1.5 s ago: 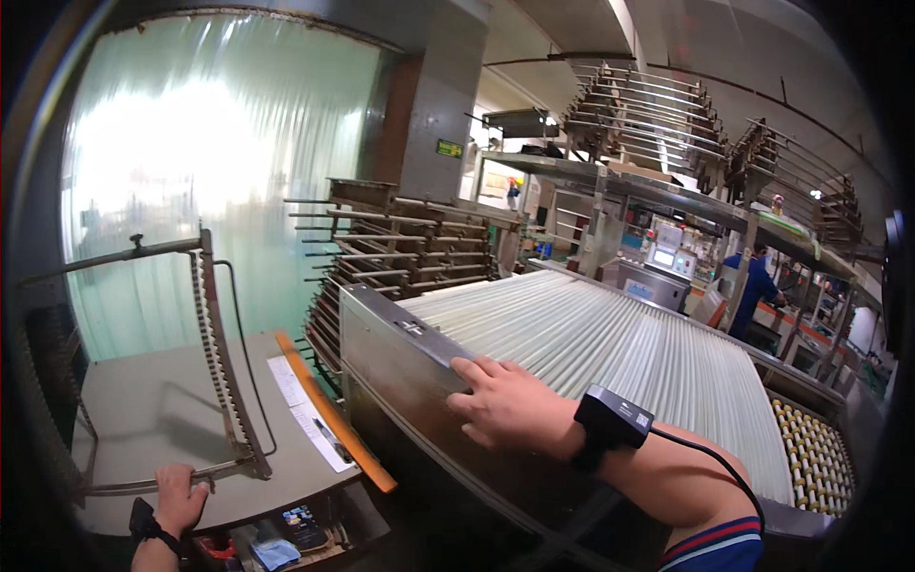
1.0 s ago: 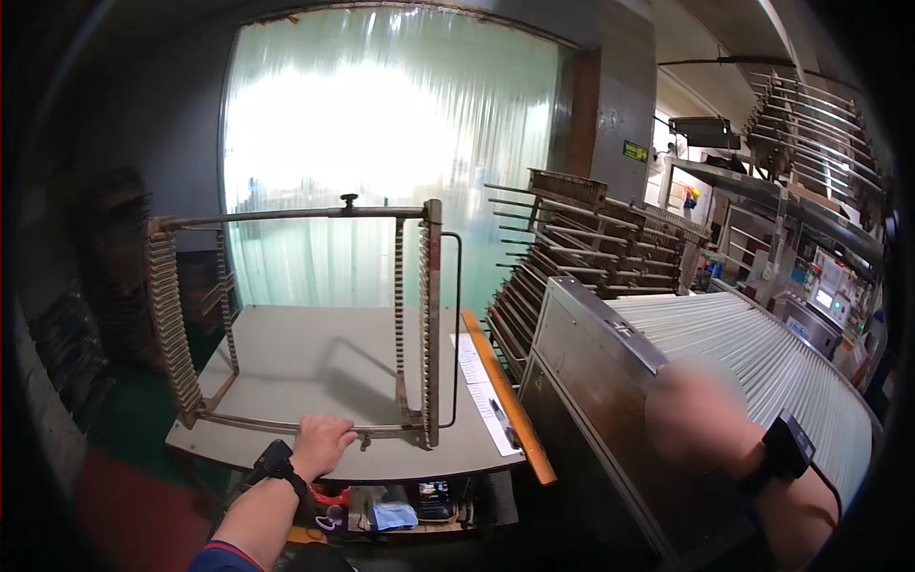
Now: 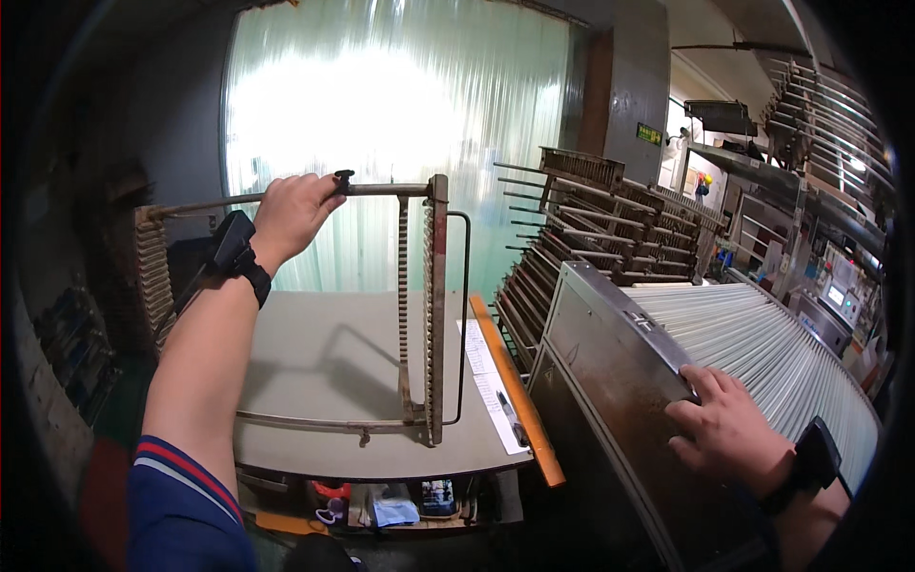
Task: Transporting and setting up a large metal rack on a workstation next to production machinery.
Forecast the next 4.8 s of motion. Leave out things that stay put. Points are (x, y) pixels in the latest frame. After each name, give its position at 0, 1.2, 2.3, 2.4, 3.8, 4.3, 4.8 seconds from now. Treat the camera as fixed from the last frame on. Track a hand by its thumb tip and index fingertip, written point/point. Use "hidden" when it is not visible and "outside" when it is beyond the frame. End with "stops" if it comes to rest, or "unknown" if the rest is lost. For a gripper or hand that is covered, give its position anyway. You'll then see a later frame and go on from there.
left hand: (340, 198)/(330, 193) (379, 447)/(378, 420) (373, 442)/(374, 414) (377, 445)/(378, 417) (380, 446)/(383, 418) (374, 442)/(370, 419) (679, 568)/(696, 552)
right hand: (677, 447)/(676, 419) (688, 442)/(681, 408) (687, 442)/(685, 410) (687, 442)/(685, 410) (692, 441)/(689, 411) outside/(557, 571) outside

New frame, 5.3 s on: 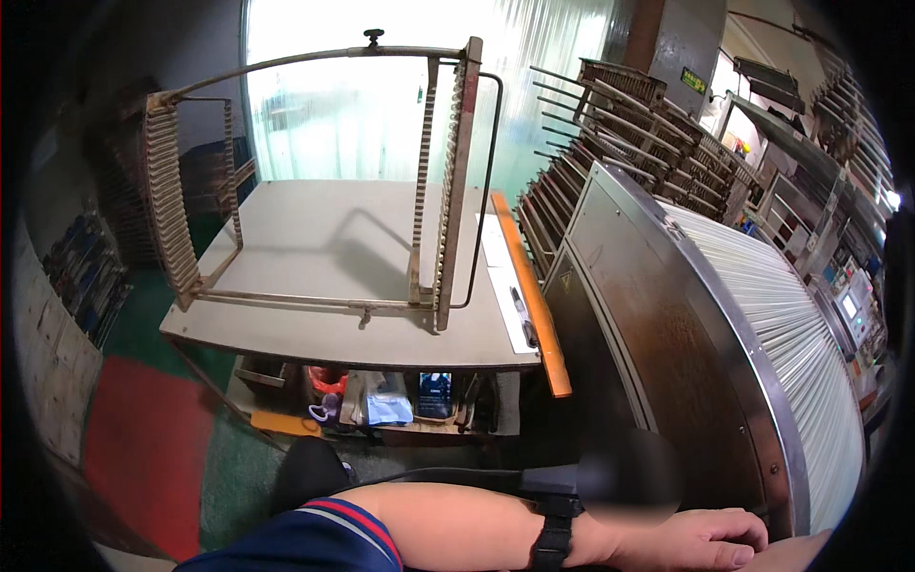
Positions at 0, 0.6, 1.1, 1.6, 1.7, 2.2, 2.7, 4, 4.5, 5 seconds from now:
right hand: outside outside outside outside outside outside (704, 330)/(700, 294) (698, 332)/(701, 290) (694, 367)/(690, 324) (701, 369)/(700, 328)

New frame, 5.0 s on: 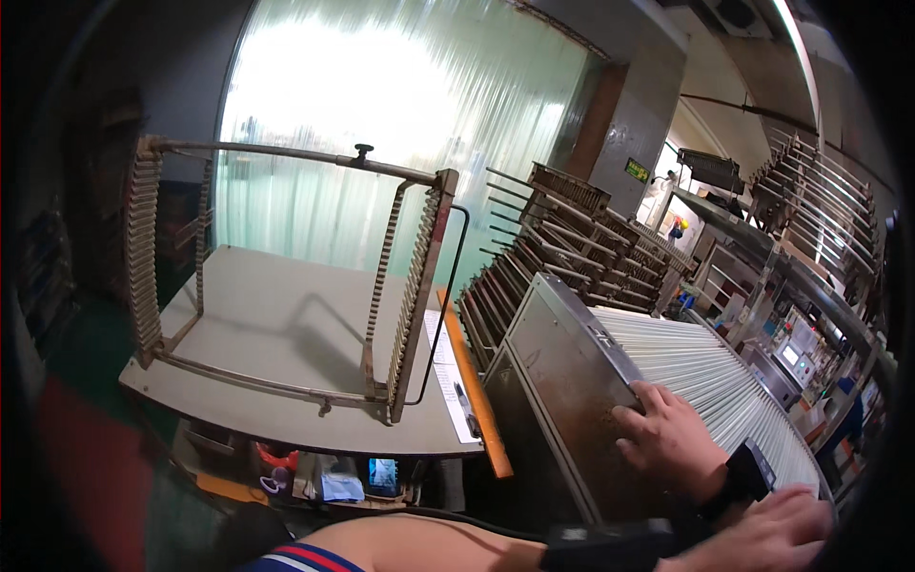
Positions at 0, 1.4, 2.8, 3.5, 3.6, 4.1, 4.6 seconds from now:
right hand: (623, 446)/(621, 415) (625, 435)/(625, 405) (642, 411)/(641, 384) (633, 416)/(635, 389) (632, 417)/(636, 389) unknown

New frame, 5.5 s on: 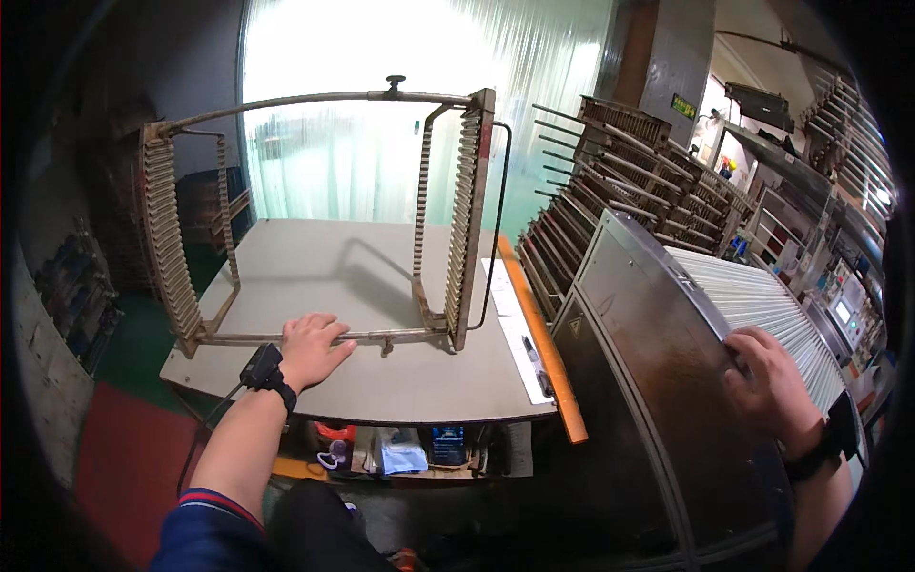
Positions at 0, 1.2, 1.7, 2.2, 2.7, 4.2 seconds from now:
large slotted metal rack: (317, 222) (330, 207) (329, 208) (329, 218) stops
left hand: (350, 347)/(344, 331) (393, 337)/(376, 345) (388, 337)/(378, 343) (392, 341)/(380, 346) (394, 339)/(382, 345) (387, 342)/(385, 341)

